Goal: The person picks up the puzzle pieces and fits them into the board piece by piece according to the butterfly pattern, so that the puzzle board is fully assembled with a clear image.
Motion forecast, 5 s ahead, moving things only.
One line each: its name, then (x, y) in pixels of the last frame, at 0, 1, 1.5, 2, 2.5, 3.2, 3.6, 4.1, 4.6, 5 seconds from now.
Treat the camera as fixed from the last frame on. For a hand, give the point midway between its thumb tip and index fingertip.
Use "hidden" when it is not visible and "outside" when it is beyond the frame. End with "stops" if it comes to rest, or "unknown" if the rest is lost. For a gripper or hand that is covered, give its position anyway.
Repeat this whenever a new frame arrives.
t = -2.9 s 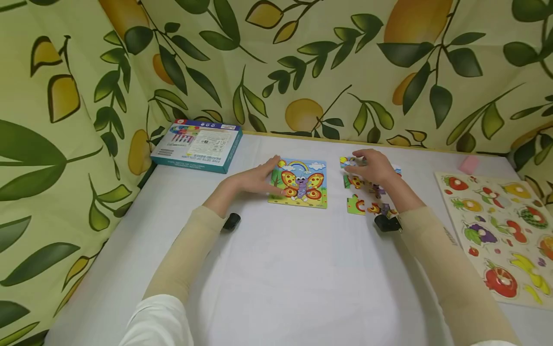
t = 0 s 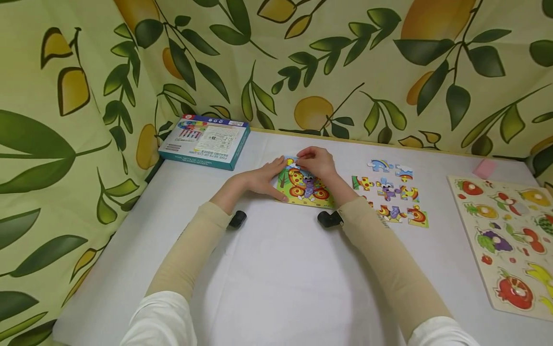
rainbow puzzle piece: (380, 166) (380, 166) (380, 166) (380, 166) (380, 166) (379, 166) (378, 166) (379, 166) (377, 164) (344, 158)
right hand: (300, 158) (299, 168) (301, 166) (318, 156) (388, 153) (390, 164) (390, 164) (392, 167) (391, 160) (357, 152)

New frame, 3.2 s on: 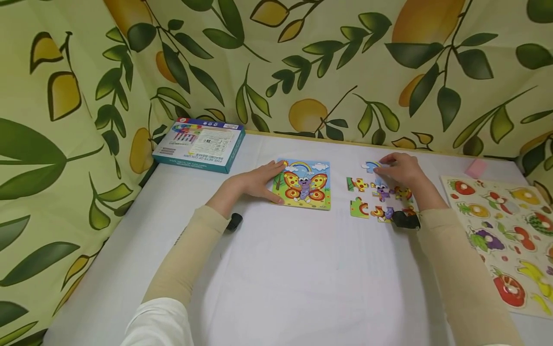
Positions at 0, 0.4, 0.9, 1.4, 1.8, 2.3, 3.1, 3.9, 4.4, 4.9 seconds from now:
rainbow puzzle piece: (372, 167) (372, 167) (373, 168) (371, 165) (338, 160) (302, 169) stops
right hand: (384, 165) (383, 165) (385, 168) (385, 161) (351, 153) (315, 162) (311, 163) (311, 168) (312, 171) (313, 174)

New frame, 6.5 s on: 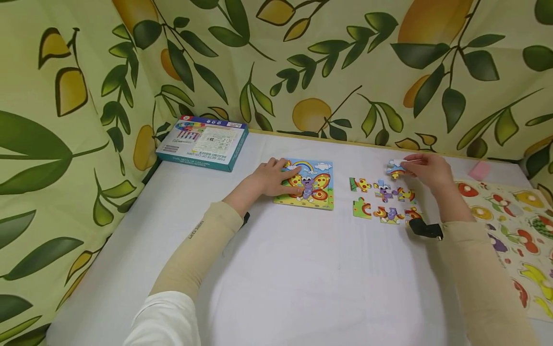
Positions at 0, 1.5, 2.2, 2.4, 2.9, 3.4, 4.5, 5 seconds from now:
cloud corner puzzle piece: (396, 169) (322, 171) stops
right hand: (405, 159) (331, 166) (332, 166) (332, 167) (331, 167) (328, 167) (332, 172) (351, 166)

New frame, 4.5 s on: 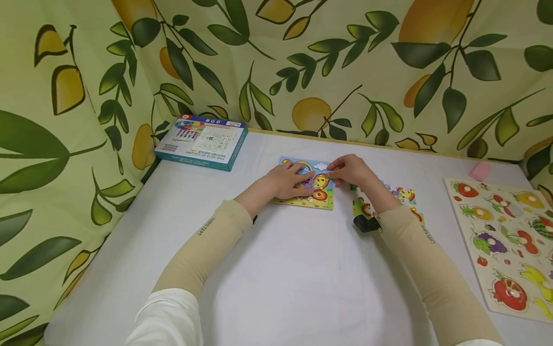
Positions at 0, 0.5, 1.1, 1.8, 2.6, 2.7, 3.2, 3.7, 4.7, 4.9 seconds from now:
tree and wing puzzle piece: (354, 187) (354, 187) (360, 183) (291, 179) stops
left hand: (317, 183) (315, 179) (287, 178) (283, 186) unknown
right hand: (332, 172) (351, 166) (368, 184) (305, 172) (299, 177) (299, 176) (299, 177) (295, 181) stops

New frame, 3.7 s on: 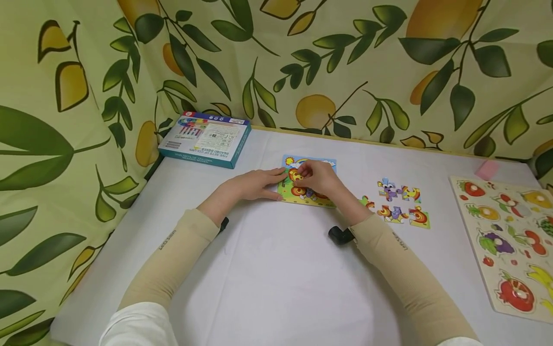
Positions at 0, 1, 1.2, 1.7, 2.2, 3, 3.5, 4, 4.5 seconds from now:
butterfly face puzzle piece: (388, 189) (388, 189) (388, 189) (388, 189) (388, 189) (391, 188) (391, 187) (372, 180) (315, 178)
right hand: (299, 179) (297, 180) (299, 183) (300, 188) (325, 181) (394, 189) (395, 189) (379, 172) (324, 170)

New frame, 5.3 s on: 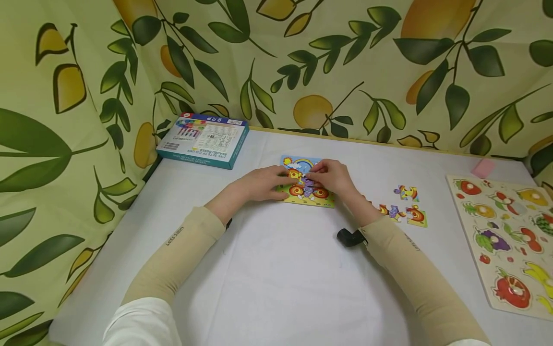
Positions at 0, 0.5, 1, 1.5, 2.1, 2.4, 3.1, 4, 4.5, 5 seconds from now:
right hand: (313, 174) (312, 176) (312, 175) (311, 174) (313, 173) (311, 173) (312, 183) (380, 169) (417, 193) (418, 193)

